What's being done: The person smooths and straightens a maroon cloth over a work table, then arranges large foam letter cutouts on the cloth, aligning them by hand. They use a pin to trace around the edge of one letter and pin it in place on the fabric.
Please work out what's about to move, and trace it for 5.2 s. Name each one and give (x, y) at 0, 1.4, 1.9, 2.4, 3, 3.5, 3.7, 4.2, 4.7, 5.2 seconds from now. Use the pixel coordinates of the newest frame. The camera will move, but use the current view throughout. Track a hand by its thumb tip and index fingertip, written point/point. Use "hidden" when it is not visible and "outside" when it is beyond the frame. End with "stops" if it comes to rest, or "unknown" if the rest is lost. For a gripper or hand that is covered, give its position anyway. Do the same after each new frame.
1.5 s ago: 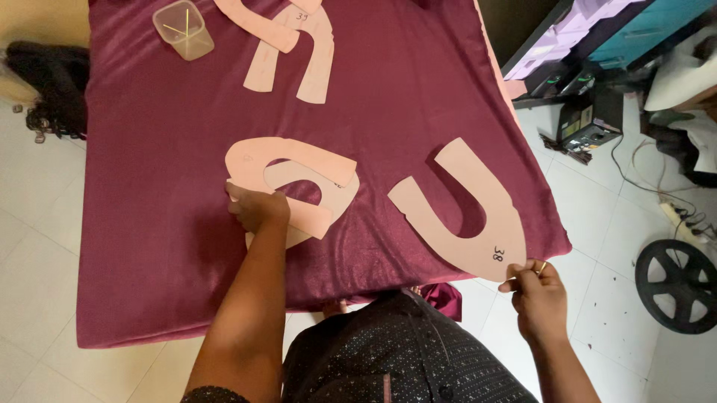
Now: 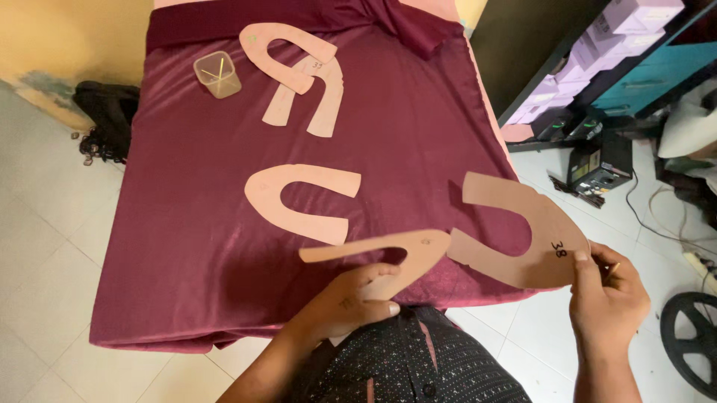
U-shaped cutout marked 38: (546, 242) hidden hidden (534, 292) (444, 279) (467, 248) (478, 236) (432, 254) (448, 253) (448, 261)
U-shaped cutout marked 37: (417, 249) (311, 194) stops
U-shaped cutout marked 39: (322, 69) (320, 58) (325, 57) (378, 91) (399, 302) (422, 269) (440, 256) (438, 267) (473, 273) (474, 272)
thin gold tracing pin: (612, 270) hidden hidden hidden hidden hidden hidden (476, 311) (523, 294) (513, 296)
left hand: (394, 311)/(398, 271) (344, 147)/(312, 117) (357, 134)/(329, 121) (382, 172)/(381, 169) (351, 253)/(369, 252) (355, 215)/(374, 203) (341, 201)/(373, 187) (362, 206)/(374, 192) (364, 199)/(396, 195) (372, 198)/(400, 188)

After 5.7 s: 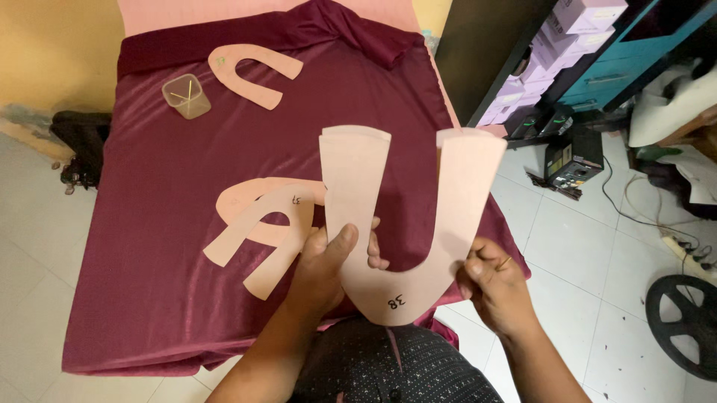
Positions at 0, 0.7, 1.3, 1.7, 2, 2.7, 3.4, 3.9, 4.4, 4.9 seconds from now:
U-shaped cutout marked 38: (400, 287) (404, 307) (409, 306) (411, 303) (424, 272) (406, 231) (403, 249) (403, 254) (402, 257) (402, 248)
U-shaped cutout marked 39: (400, 283) (404, 304) (409, 302) (412, 300) (410, 277) (406, 231) (403, 249) (402, 254) (402, 257) (402, 248)
thin gold tracing pin: (504, 268) (565, 239) (562, 233) (562, 230) (601, 200) (501, 228) (500, 245) (500, 251) (497, 256) (498, 242)
left hand: (351, 224)/(375, 221) (371, 249)/(394, 247) (365, 196)/(375, 189) (364, 193)/(375, 185) (393, 248)/(407, 240) (368, 216)/(385, 209) (361, 221)/(374, 213) (362, 229)/(376, 217) (361, 229)/(373, 219) (361, 215)/(373, 210)
right hand: (466, 261)/(453, 250) (511, 223)/(503, 219) (508, 220)/(498, 213) (512, 210)/(506, 214) (555, 175)/(548, 184) (454, 227)/(447, 220) (450, 245)/(448, 242) (450, 254)/(448, 246) (451, 254)/(449, 249) (450, 243)/(444, 237)

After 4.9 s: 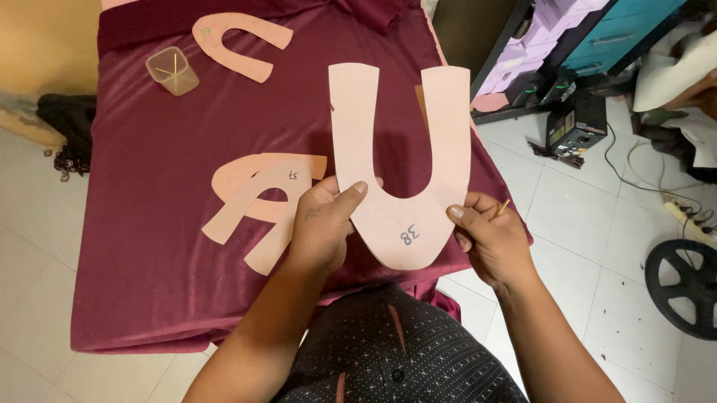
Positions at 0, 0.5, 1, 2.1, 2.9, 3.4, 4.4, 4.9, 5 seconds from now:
U-shaped cutout marked 38: (406, 217) (404, 234) (396, 254) (350, 271) (294, 262) stops
U-shaped cutout marked 39: (406, 217) (404, 231) (396, 251) (343, 266) (224, 255) (397, 210) (411, 147) (411, 156) (407, 163)
left hand: (362, 184)/(374, 178) (365, 203)/(378, 193) (345, 185)/(359, 177) (292, 237)/(319, 227) (185, 289)/(190, 284) (372, 247)/(380, 232) (390, 243)/(375, 219) stops
right hand: (454, 209)/(448, 205) (471, 201)/(466, 196) (465, 204)/(458, 201) (394, 244)/(394, 238) (345, 243)/(344, 244) (507, 232)/(468, 247) (462, 186)/(463, 181) (447, 206)/(451, 196) (450, 196)/(464, 178)

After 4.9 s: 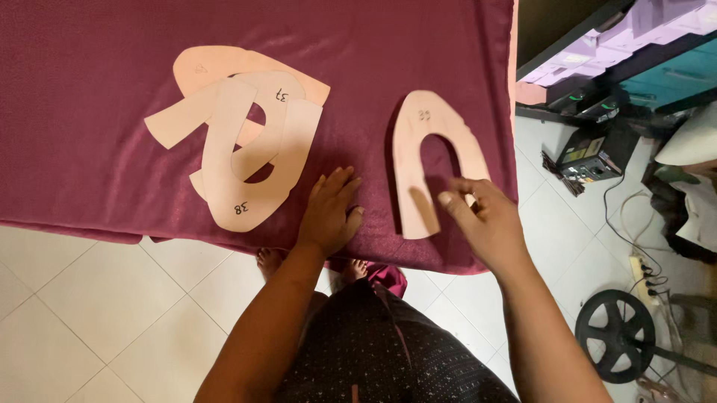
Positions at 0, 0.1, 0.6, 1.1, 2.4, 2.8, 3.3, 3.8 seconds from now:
U-shaped cutout marked 39: (429, 123) (420, 129) (450, 88) (427, 104) (420, 113) (421, 112) (422, 115) (425, 125)
left hand: (360, 211)/(358, 180) (361, 212)/(358, 181) (363, 215)/(359, 182) (355, 214)/(354, 178) (342, 202)/(351, 184) (354, 224)/(351, 193) (364, 188)/(365, 165) (351, 167)/(350, 134)
right hand: (446, 201)/(454, 189) (453, 188)/(476, 173) (494, 170)/(495, 176) (459, 179)/(465, 176) (453, 188)/(459, 183) (455, 188)/(462, 182) (456, 192)/(465, 187) (458, 202)/(470, 193)

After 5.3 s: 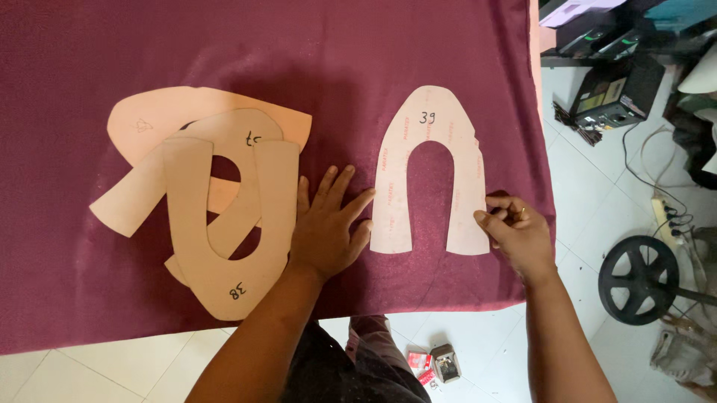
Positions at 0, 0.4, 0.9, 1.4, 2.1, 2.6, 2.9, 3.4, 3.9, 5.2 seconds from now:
right hand: (478, 215)/(483, 205) (476, 215)/(480, 205) (477, 215)/(482, 203) (476, 216)/(481, 205) (481, 214)/(488, 203) (484, 214)/(491, 202) (483, 215)/(488, 204) (480, 219)/(486, 209) (478, 220)/(483, 211) (466, 246)/(473, 222)

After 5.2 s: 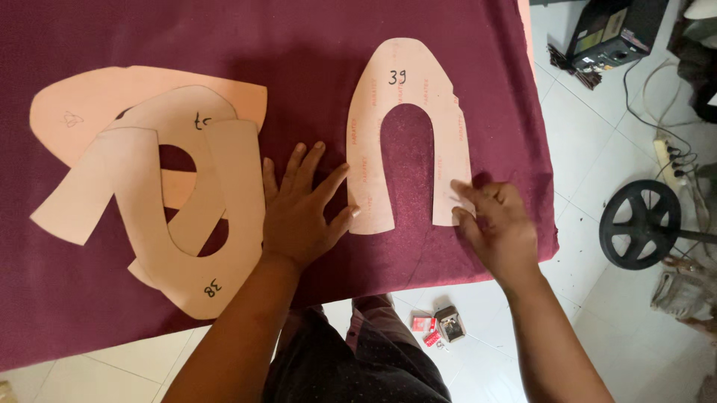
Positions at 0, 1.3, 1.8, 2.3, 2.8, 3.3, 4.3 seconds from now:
thin gold tracing pin: hidden (413, 234) (411, 234) (409, 234) (487, 217) (469, 208) (471, 191)
left hand: (356, 210)/(344, 168) (356, 201)/(348, 165) (355, 203)/(352, 167) (357, 209)/(357, 173) (353, 207)/(355, 172) (360, 224)/(356, 172) (384, 220)/(363, 184)
right hand: (456, 214)/(461, 188) (401, 228)/(401, 213) (398, 228)/(396, 205) (397, 230)/(394, 205) (463, 207)/(482, 185) (446, 227)/(469, 180) (447, 214)/(468, 160)

